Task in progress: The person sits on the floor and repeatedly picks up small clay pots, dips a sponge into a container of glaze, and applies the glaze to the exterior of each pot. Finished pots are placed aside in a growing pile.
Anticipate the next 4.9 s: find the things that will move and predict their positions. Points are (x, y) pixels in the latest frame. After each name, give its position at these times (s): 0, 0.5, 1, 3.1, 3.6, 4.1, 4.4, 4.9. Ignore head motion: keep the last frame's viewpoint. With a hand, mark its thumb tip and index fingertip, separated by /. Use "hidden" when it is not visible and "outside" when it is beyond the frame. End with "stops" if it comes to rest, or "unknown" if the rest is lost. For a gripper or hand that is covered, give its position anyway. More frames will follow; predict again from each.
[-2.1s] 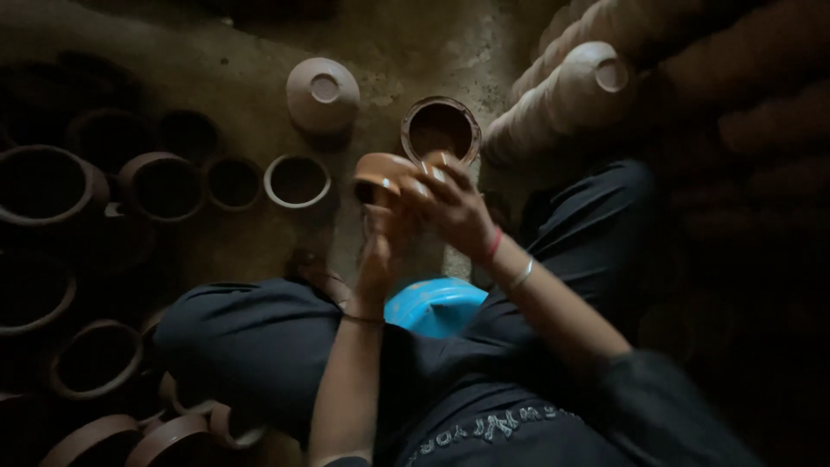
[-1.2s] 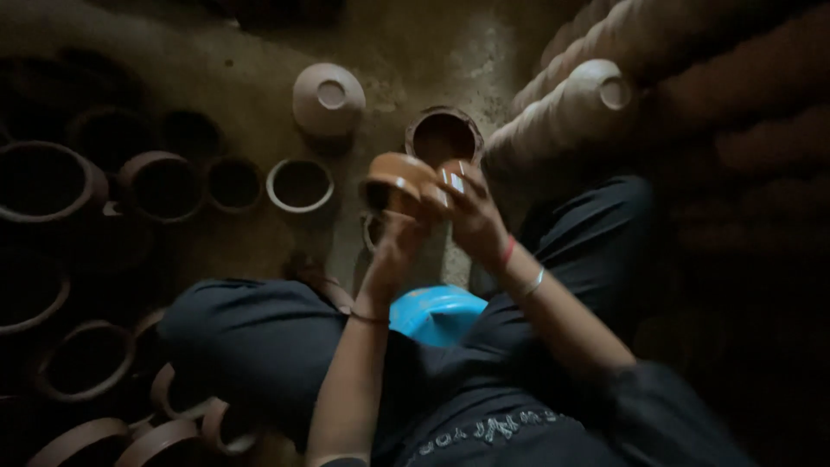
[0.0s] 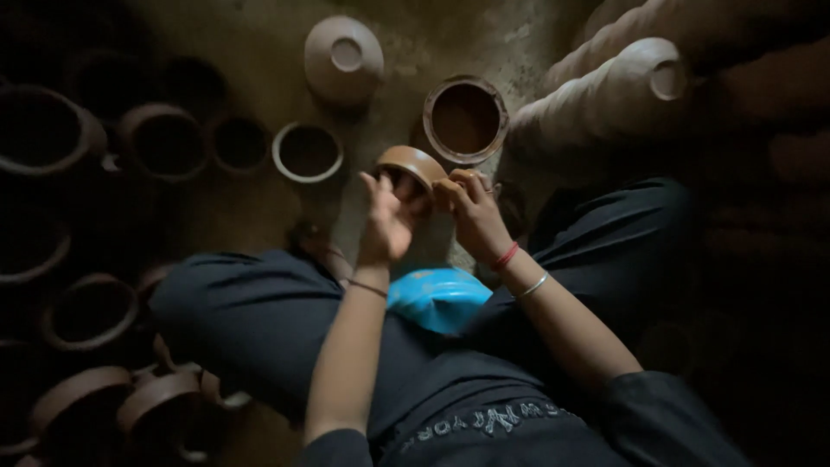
brown glazed clay pot: (409, 178) (408, 219) (398, 210) (398, 210) (398, 210) (402, 192) (403, 192) (299, 74)
glaze-soaked sponge: (447, 193) (488, 181) (466, 195) (402, 177) (521, 59) (534, 50) (519, 46) (515, 47)
left hand: (369, 185)/(401, 168) (393, 191)/(395, 195) (397, 141)/(399, 154) (239, 110)/(190, 73) (383, 135)/(377, 132) (448, 173)/(415, 168) (445, 163)/(425, 170) (312, 116)/(314, 102)
right hand: (455, 206)/(440, 182) (487, 188)/(485, 159) (469, 207)/(464, 183) (410, 161)/(412, 180) (551, 51)/(542, 20) (551, 49)/outside (527, 51)/(518, 35) (530, 39)/(517, 9)

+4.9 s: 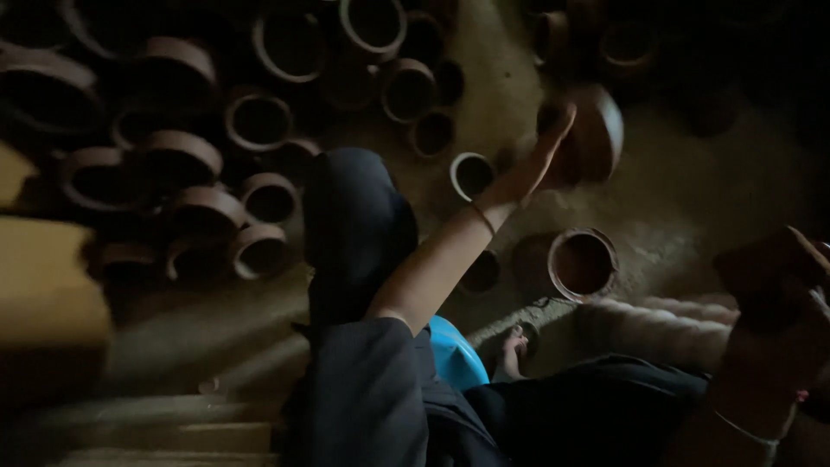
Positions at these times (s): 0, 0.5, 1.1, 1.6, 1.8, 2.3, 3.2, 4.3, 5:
brown glazed clay pot: (578, 136) (415, 153) (277, 166) (314, 187) (317, 187) (343, 188) hidden hidden hidden
glaze-soaked sponge: (765, 270) hidden hidden (698, 295) (682, 289) (650, 297) hidden hidden (591, 255)
right hand: (790, 277)/(790, 251) (741, 282)/(739, 258) (704, 272)/(699, 249) (704, 284)/(698, 260) (694, 283)/(686, 259) (668, 287)/(653, 271) (563, 280)/(567, 269) (585, 275)/(584, 264) (584, 259)/(587, 254)

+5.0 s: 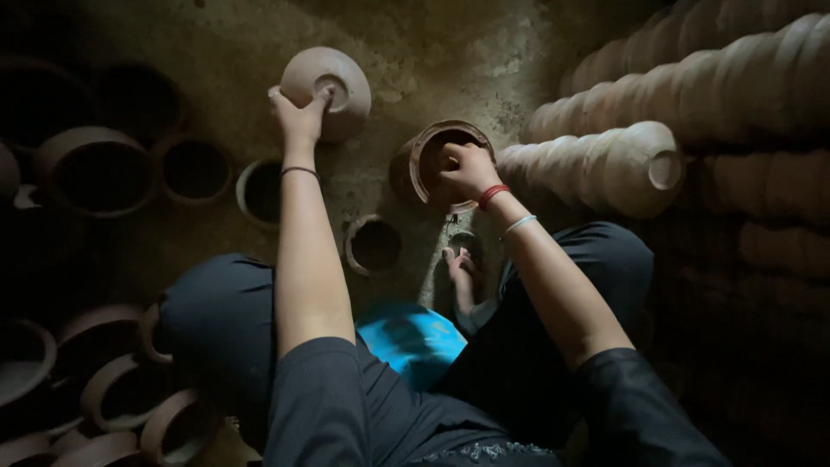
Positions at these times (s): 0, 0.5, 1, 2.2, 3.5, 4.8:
glaze-soaked sponge: (447, 161) (453, 149) (467, 156) (398, 287) (414, 264) (456, 250)
pale clay pot: (326, 92) (338, 106) (367, 112) (366, 258) (373, 275) (337, 258)
left hand: (329, 92)/(282, 85) (346, 122)/(295, 101) (381, 169)/(363, 138) (314, 253)/(333, 228) (338, 252)/(355, 272) (367, 267)/(362, 265)
right hand: (444, 171)/(444, 162) (450, 160)/(450, 152) (470, 151)/(471, 128) (407, 292)/(393, 278) (409, 276)/(400, 249) (456, 264)/(449, 229)

